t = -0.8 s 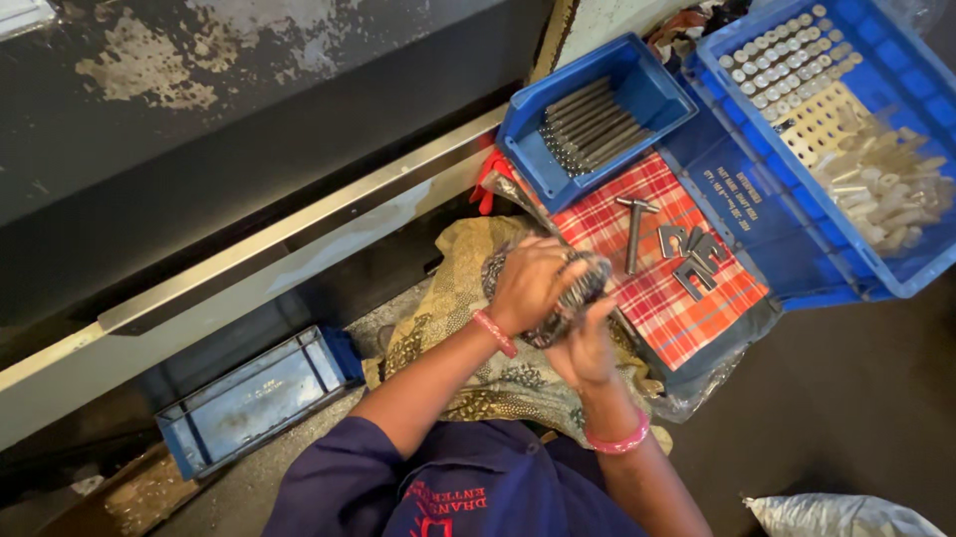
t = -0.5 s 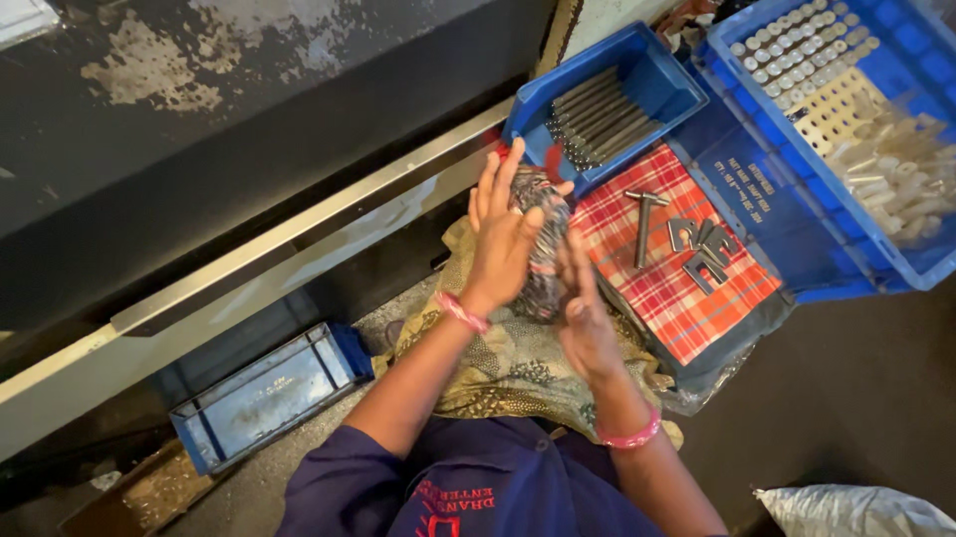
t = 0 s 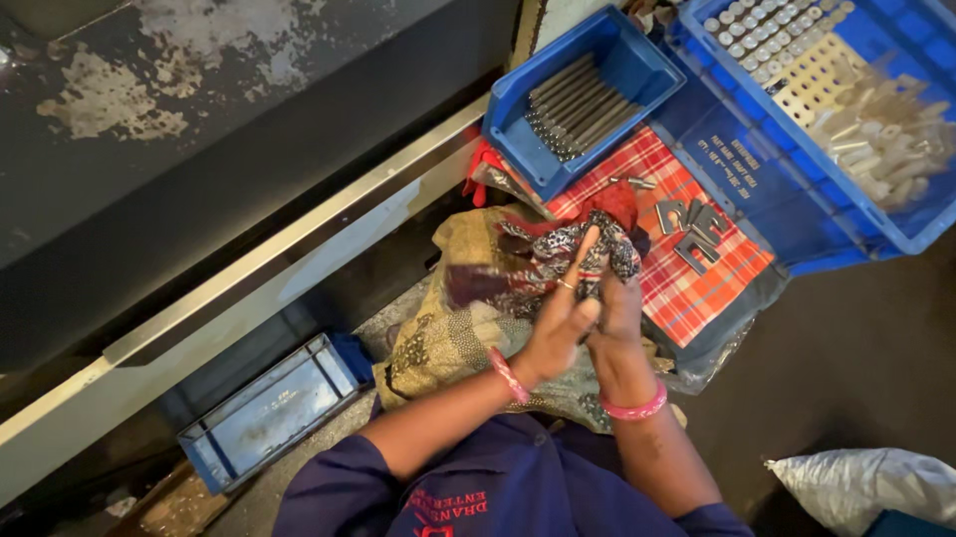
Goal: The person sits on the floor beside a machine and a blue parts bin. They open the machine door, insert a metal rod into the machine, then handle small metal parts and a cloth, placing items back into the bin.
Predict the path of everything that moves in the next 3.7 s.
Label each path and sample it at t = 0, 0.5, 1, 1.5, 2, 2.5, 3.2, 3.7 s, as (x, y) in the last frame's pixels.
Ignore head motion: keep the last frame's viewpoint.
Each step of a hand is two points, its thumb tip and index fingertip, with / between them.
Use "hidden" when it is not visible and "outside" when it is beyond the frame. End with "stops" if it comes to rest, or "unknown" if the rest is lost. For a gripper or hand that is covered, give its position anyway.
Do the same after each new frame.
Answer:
dark red and black patterned cloth: (565, 254) (570, 258) (585, 270) (519, 234) (542, 190) (807, 77) (715, 18) (712, 31)
left hand: (591, 297)/(591, 232) (621, 323)/(603, 249) (591, 298)/(584, 239) (481, 207)/(505, 217) (547, 251)/(589, 246) (526, 310)/(551, 276) (447, 230)/(455, 216) (292, 125)/(296, 96)
right hand: (602, 261)/(602, 242) (587, 265)/(586, 249) (582, 291)/(564, 269) (545, 338)/(506, 281) (576, 269)/(575, 213) (827, 102)/(878, 100) (704, 55)/(734, 34) (796, 32)/(801, 28)

